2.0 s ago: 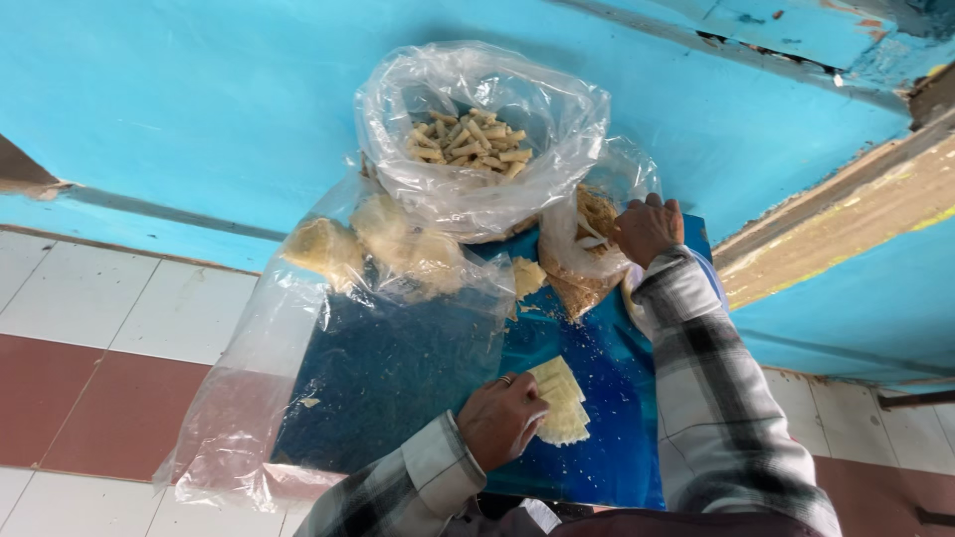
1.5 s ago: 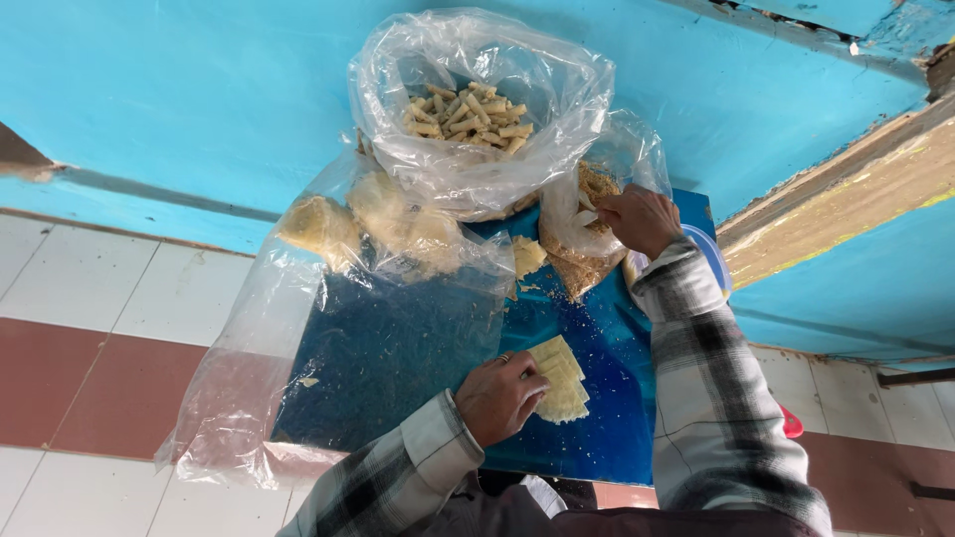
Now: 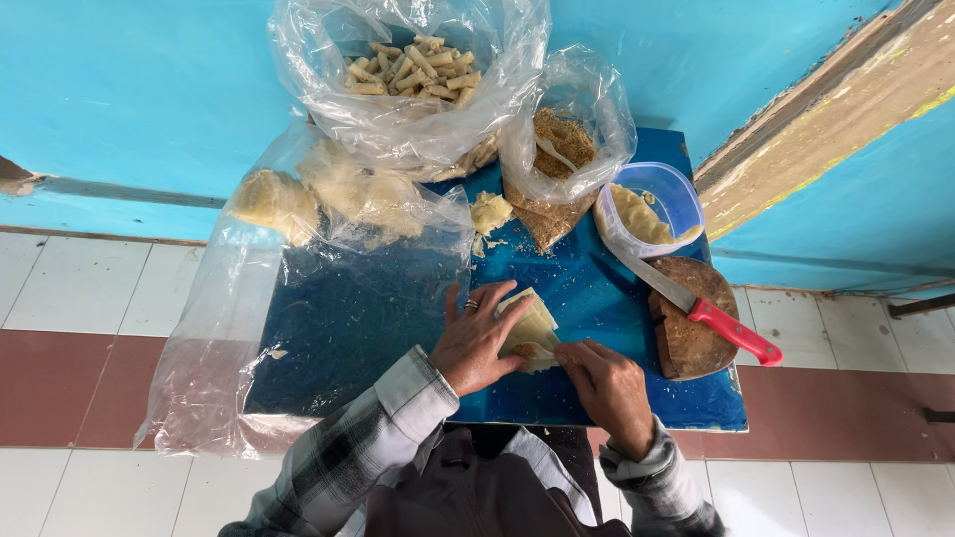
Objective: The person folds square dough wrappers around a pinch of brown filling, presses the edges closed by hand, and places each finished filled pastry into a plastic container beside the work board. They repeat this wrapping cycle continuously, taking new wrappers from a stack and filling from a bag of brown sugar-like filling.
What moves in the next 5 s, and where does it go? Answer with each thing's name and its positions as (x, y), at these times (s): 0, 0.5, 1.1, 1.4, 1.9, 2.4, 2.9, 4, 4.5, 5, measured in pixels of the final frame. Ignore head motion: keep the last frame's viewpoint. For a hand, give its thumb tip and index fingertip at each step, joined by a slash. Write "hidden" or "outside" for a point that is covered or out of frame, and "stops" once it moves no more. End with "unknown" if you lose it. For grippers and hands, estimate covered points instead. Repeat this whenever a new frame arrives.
small clear plastic spoon: (543, 352) (546, 355) (550, 352) (560, 360) (562, 143) (557, 156) stops
left hand: (525, 371)/(529, 298) (524, 366)/(531, 305) (520, 358)/(529, 306) (508, 363)/(509, 333) (509, 363)/(497, 354) (515, 359)/(507, 360) (526, 363)/(522, 356) (517, 345)/(511, 337) (515, 352)/(512, 349) (524, 346)/(517, 340)
right hand: (562, 357)/(557, 350) (565, 365)/(559, 353) (573, 369)/(564, 356) (588, 366)/(580, 358) (586, 153)/(584, 138) (561, 371)/(570, 366) (548, 367)/(556, 353) (529, 353)/(531, 342) (525, 348)/(536, 340) (532, 343)/(534, 337)

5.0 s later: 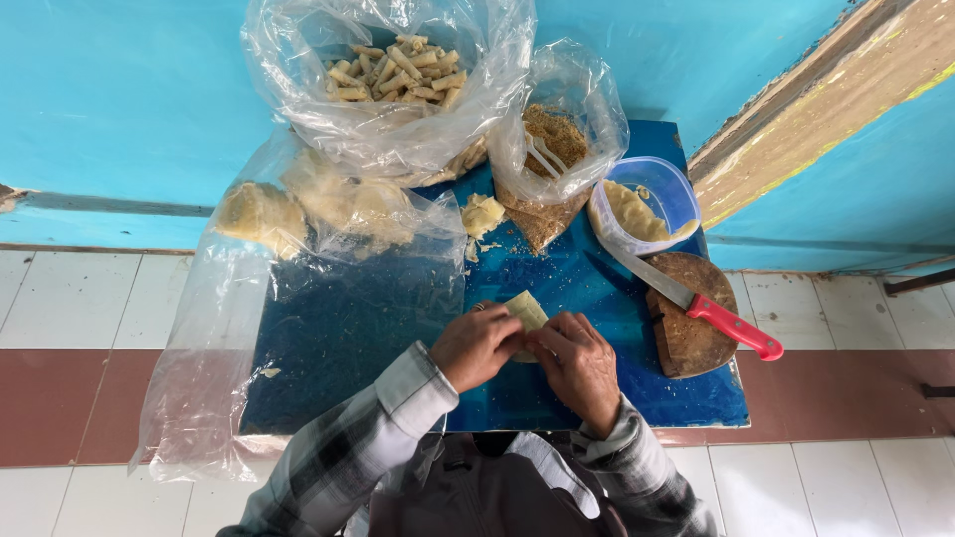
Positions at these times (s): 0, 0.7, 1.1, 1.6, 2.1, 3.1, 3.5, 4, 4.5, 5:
small clear plastic spoon: (548, 152) (548, 152) (548, 152) (548, 152) (548, 152) (548, 152) (546, 150) (556, 157) (545, 159) (569, 154)
pale dough wrapper: (525, 331) (530, 325) (529, 320) (539, 306) (692, 174) hidden hidden hidden hidden hidden
left hand: (523, 347)/(516, 341) (518, 343)/(528, 329) (519, 332)/(521, 323) (529, 310)/(521, 306) (531, 309)/(524, 306) (521, 348)/(522, 343) (531, 360)/(529, 347) (528, 357)/(526, 348) (524, 358)/(521, 347) (521, 345)/(518, 343)
right hand: (531, 344)/(532, 338) (537, 342)/(536, 332) (538, 333)/(534, 324) (540, 326)/(541, 298) (691, 176)/(703, 155) (600, 172)/(602, 167) (553, 155)/(562, 149) (566, 136)/(559, 140) (559, 151)/(558, 168) (586, 145)/(584, 147)

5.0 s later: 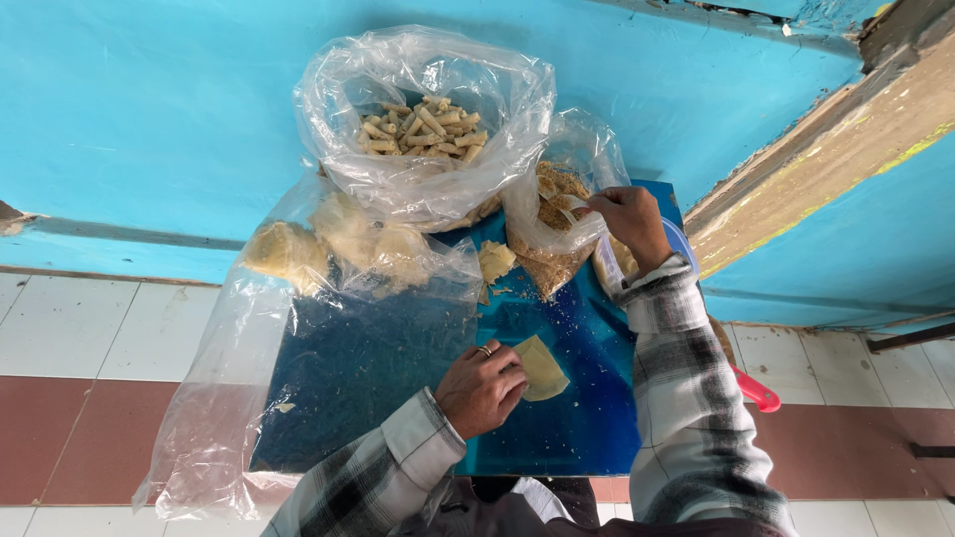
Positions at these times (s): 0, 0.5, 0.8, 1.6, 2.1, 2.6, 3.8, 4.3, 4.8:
small clear plastic spoon: (575, 206) (588, 212) (586, 210) (587, 219) (546, 372) (545, 377) (558, 376) (575, 208) (558, 198)
left hand: (524, 388)/(521, 386) (519, 376)/(514, 375) (517, 375)/(513, 375) (519, 373)/(515, 372) (527, 388)/(527, 334) (521, 387)/(529, 337) (518, 384)/(520, 354) (504, 392)/(496, 376) (507, 386)/(501, 385)
right hand: (588, 198)/(586, 199) (600, 206)/(594, 212) (605, 210)/(599, 213) (609, 218)/(601, 222) (568, 373)/(567, 364) (563, 381)/(561, 369) (583, 383)/(579, 375) (603, 213)/(603, 212) (567, 388)/(579, 381)

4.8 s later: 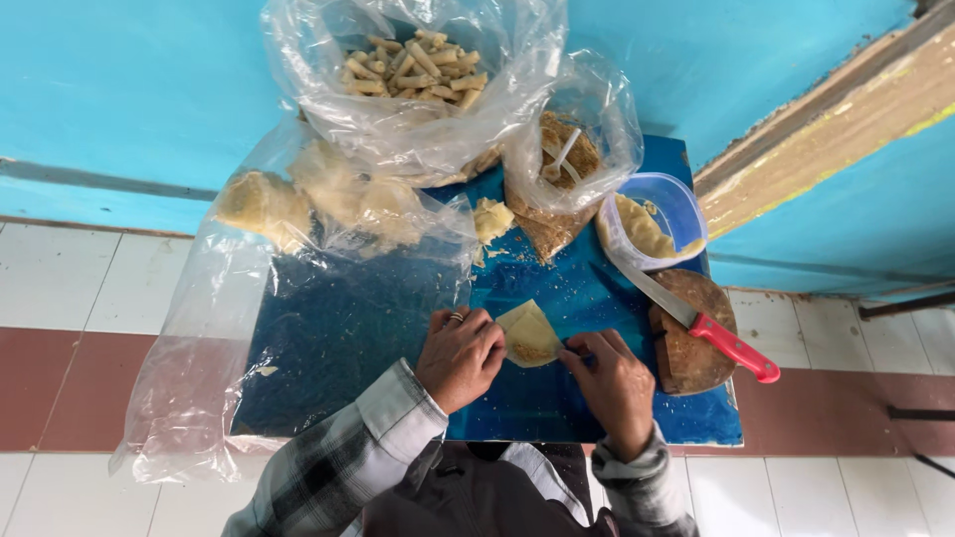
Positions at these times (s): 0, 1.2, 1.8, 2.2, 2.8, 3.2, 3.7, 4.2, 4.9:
pale dough wrapper: (528, 336) (525, 334) (519, 320) (526, 322) (526, 318) (524, 318) (525, 314) (527, 309) (522, 298)
left hand: (500, 350)/(494, 349) (511, 364)/(516, 352) (516, 336)/(512, 335) (521, 335)/(516, 326) (521, 331)/(512, 328) (517, 336)/(515, 329) (516, 333)/(520, 322) (520, 324)/(521, 315) (525, 290)/(521, 295)
right hand: (561, 353)/(573, 346) (532, 374)/(533, 345) (519, 339)/(533, 322) (532, 351)/(532, 341) (530, 340)/(533, 334) (530, 329)/(533, 321) (529, 327)/(531, 321) (533, 323)/(533, 318) (533, 317)/(536, 292)

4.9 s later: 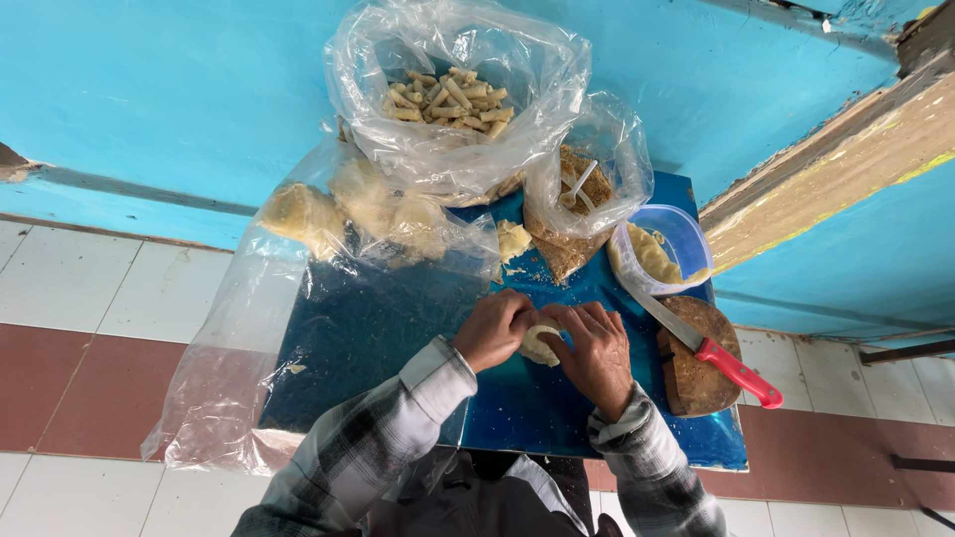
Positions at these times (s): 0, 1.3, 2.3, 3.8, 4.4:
pale dough wrapper: (540, 345) (530, 339) (538, 342) (529, 387) (536, 393)
left hand: (536, 311)/(531, 315) (519, 343)/(508, 324) (517, 341)/(510, 327) (524, 347)/(520, 338) (531, 383)/(520, 373)
right hand: (543, 337)/(547, 312) (535, 346)/(537, 339) (563, 348)/(568, 346) (524, 415)/(526, 396) (626, 243)/(639, 211)

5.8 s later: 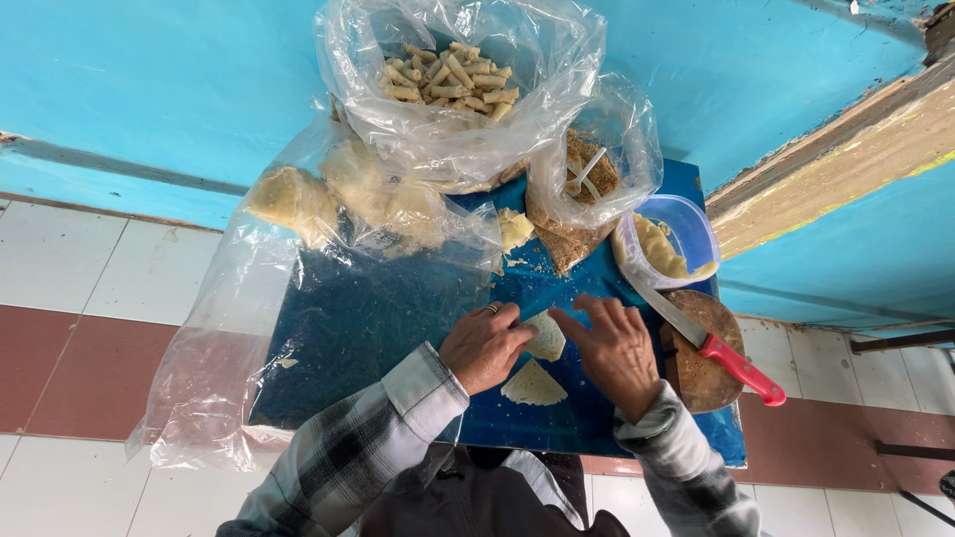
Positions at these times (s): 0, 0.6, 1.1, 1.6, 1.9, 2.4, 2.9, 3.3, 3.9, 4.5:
small clear plastic spoon: (585, 170) (585, 170) (585, 170) (585, 170) (585, 170) (585, 170) (577, 190) (585, 191) (602, 190) (539, 380)
left hand: (523, 346)/(530, 333) (519, 350)/(523, 337) (524, 347)/(527, 336) (515, 387)/(510, 385) (518, 388)/(510, 382) (515, 387)/(507, 385) (517, 385)/(512, 384) (514, 380)/(508, 378) (505, 361)/(501, 360) (503, 383)/(500, 368)
right hand: (584, 333)/(556, 309) (584, 335)/(549, 311) (585, 353)/(561, 337) (576, 387)/(542, 365) (565, 392)/(532, 362) (596, 390)/(566, 374) (586, 177)/(584, 183) (596, 176)/(592, 185) (628, 193)/(619, 198) (557, 381)/(558, 374)

